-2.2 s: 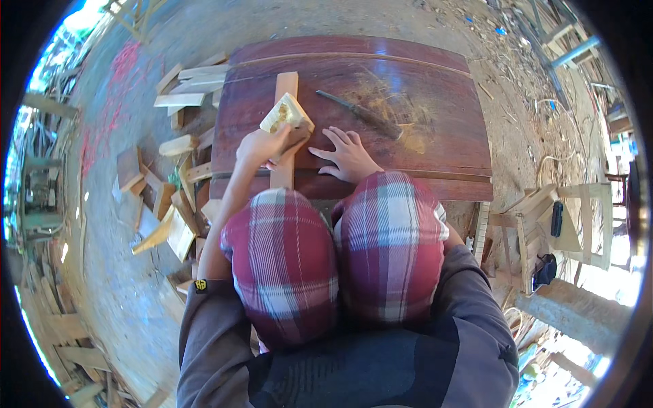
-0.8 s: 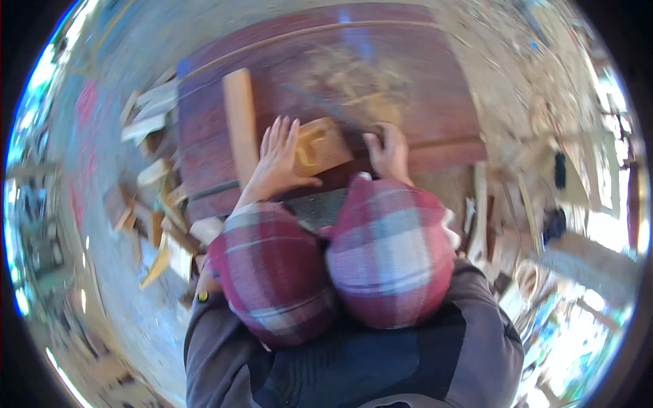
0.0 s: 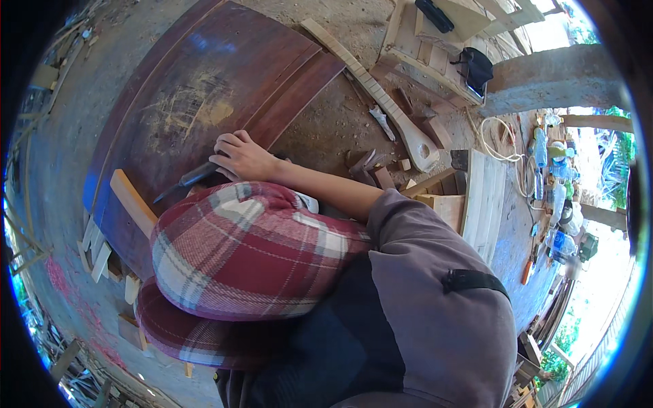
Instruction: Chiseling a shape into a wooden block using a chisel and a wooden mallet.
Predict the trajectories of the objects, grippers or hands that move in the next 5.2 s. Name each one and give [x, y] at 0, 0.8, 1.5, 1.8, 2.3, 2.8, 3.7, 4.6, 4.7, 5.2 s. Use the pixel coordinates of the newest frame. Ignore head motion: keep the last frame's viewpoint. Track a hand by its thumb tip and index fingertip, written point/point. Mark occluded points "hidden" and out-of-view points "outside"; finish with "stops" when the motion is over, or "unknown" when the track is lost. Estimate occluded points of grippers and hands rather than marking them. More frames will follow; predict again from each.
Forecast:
carved wooden block: hidden [191, 226] [170, 215] [161, 210] [163, 167] [161, 169] [155, 173] stops
dark-handled chisel: [199, 174] [181, 186] [157, 168] hidden hidden hidden [214, 89] [72, 137] [43, 171] [40, 279]
wooden stick mallet: [137, 207] [137, 207] [137, 207] [137, 207] [137, 207] [137, 207] [137, 207] [137, 207] [137, 207] [151, 211]
left hand: [262, 191]/[239, 156] [213, 228]/[182, 219] [180, 233]/[164, 237] [193, 228]/[179, 221] [193, 229]/[178, 224] [192, 225]/[176, 224] [184, 240]/[161, 239] unknown
right hand: [222, 179]/[213, 164] [221, 195]/[201, 181] [209, 199]/[170, 196] [200, 187]/[159, 175] [199, 142]/[164, 121] [194, 135]/[165, 112] [225, 95]/[224, 80] [75, 99]/[61, 96] [61, 134]/[46, 133] [142, 250]/[135, 219]

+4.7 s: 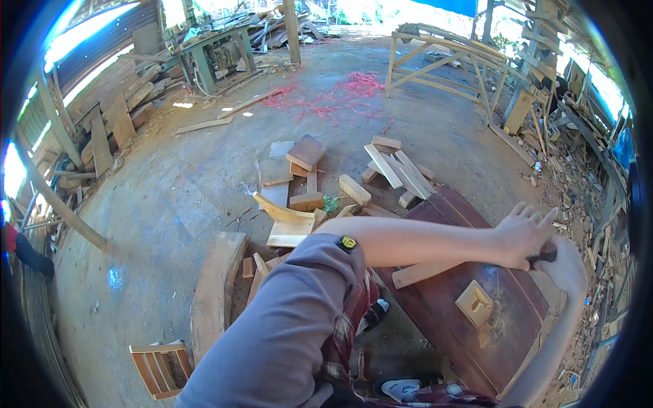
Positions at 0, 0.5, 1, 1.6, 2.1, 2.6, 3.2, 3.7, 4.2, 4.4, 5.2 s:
dark-handled chisel: [541, 257] [487, 181] [483, 196] [523, 295] [508, 318] [495, 336] [499, 328] [496, 327] stops
wooden stick mallet: [428, 269] [437, 271] [441, 271] [546, 348] [533, 355] [520, 362] [519, 360] [516, 366] [516, 369] [516, 370] [505, 372]
left hand: [526, 262]/[550, 210] [482, 192]/[480, 183] [487, 206]/[484, 193] [534, 308]/[533, 302] [523, 330]/[522, 328] [504, 354]/[502, 350] [510, 344]/[510, 338] [507, 339]/[511, 330] [508, 343]/[515, 340] [505, 345]/[509, 344] [504, 342]/[508, 339]
right hand: [544, 273]/[551, 260] [424, 261]/[443, 261] [414, 273]/[448, 277] [529, 354]/[531, 359] [512, 365]/[520, 365] [505, 368]/[508, 369] [504, 366]/[505, 369] [502, 372]/[505, 374] [502, 374]/[505, 376] [502, 376]/[505, 378] [486, 378]/[498, 383]

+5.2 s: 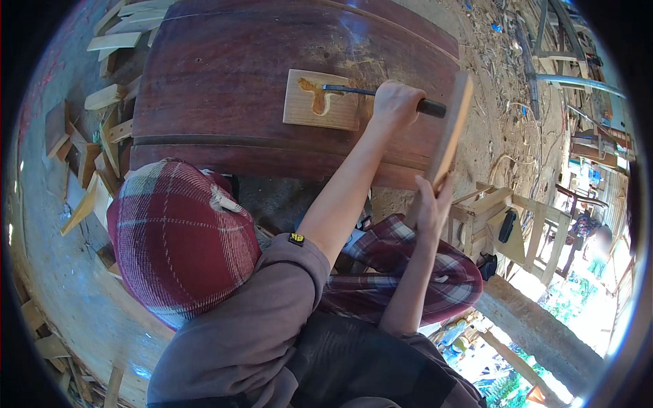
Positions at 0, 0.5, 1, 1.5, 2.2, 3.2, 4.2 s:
dark-handled chisel: [386, 97] [386, 92] [378, 93] [370, 91] [364, 87] [363, 81] [342, 80]
wooden stick mallet: [445, 150] [470, 164] [449, 156] [433, 149] [417, 147] [460, 154] [434, 141]
left hand: [417, 107]/[420, 101] [415, 100]/[421, 95] [404, 102]/[408, 101] [400, 101]/[404, 98] [395, 95]/[400, 91] [393, 86]/[396, 84] [378, 84]/[380, 81]
right hand: [422, 178]/[444, 170] [438, 178]/[446, 174] [420, 178]/[441, 170] [416, 177]/[431, 169] [408, 179]/[422, 171] [429, 171]/[439, 167] [418, 168]/[424, 160]

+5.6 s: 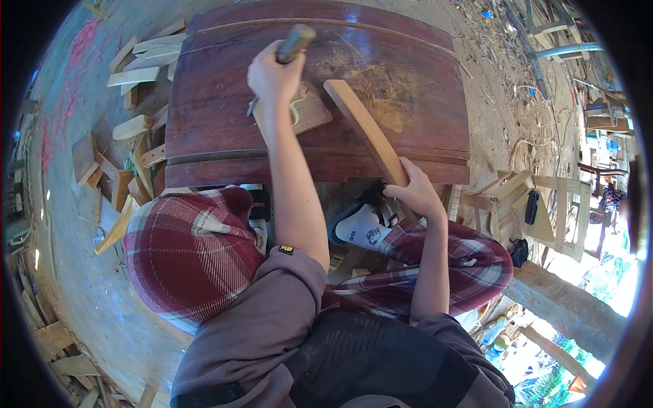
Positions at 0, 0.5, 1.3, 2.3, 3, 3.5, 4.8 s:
dark-handled chisel: [278, 66] [382, 78] [413, 98] [411, 95] [410, 91] [406, 91] [396, 102]
wooden stick mallet: [377, 145] [430, 154] [490, 146] [488, 146] [485, 144] [486, 142] [455, 145]
left hand: [303, 52]/[292, 47] [411, 81]/[415, 72] [439, 106]/[444, 98] [437, 102]/[444, 92] [437, 97]/[442, 88] [435, 96]/[439, 89] [423, 112]/[428, 109]
right hand: [391, 188]/[396, 165] [430, 193]/[435, 175] [477, 175]/[478, 160] [476, 177]/[477, 162] [474, 177]/[475, 163] [474, 177]/[475, 161] [441, 174]/[448, 164]

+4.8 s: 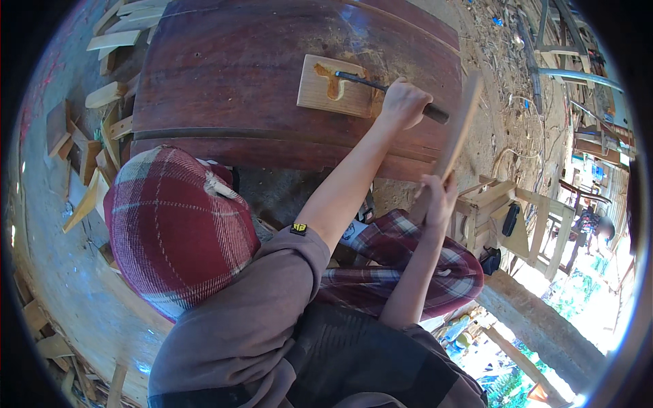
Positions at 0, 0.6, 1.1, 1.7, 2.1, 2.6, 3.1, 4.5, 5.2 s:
dark-handled chisel: [393, 93] [393, 84] [376, 81] [383, 81] [377, 76] [373, 73] [381, 78] [397, 79] [386, 77]
wooden stick mallet: [450, 150] [460, 154] [430, 136] [484, 159] [481, 155] [460, 146] [455, 140] [463, 152] [437, 140]
left hand: [421, 108]/[426, 106] [420, 94]/[426, 93] [407, 95]/[410, 94] [412, 94]/[418, 92] [407, 88]/[412, 86] [403, 85]/[406, 85] [409, 90]/[416, 87] [426, 87]/[431, 84] [419, 87]/[421, 87]
right hand: [430, 178]/[439, 167] [434, 172]/[442, 169] [418, 168]/[430, 161] [453, 169]/[455, 165] [450, 163]/[452, 165] [431, 161]/[436, 156] [432, 164]/[437, 159] [440, 166]/[446, 166] [435, 166]/[449, 164]

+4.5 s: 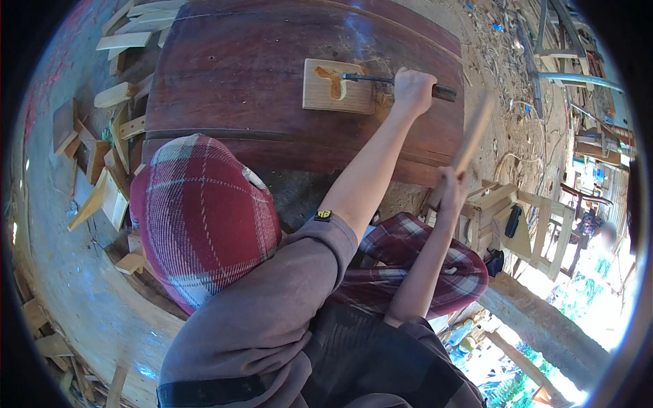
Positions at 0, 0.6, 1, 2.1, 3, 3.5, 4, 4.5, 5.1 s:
dark-handled chisel: [400, 84] [390, 82] [397, 82] [387, 79] [379, 78] [369, 80] [367, 79] [365, 76] [359, 77]
wooden stick mallet: [464, 153] [440, 142] [459, 151] [464, 147] [467, 148] [425, 136] [437, 137] [462, 140] [420, 134]
left hand: [428, 91]/[433, 88] [422, 91]/[424, 91] [417, 89]/[420, 88] [416, 85]/[419, 82] [406, 83]/[408, 82] [398, 86]/[401, 84] [395, 81]/[399, 80] [394, 80]/[396, 77] [391, 82]/[393, 77]
right hand: [443, 167]/[448, 167] [438, 168]/[451, 165] [426, 167]/[438, 165] [442, 166]/[446, 159] [433, 161]/[438, 155] [418, 163]/[422, 158] [425, 162]/[427, 160] [436, 161]/[439, 155] [416, 161]/[418, 157]

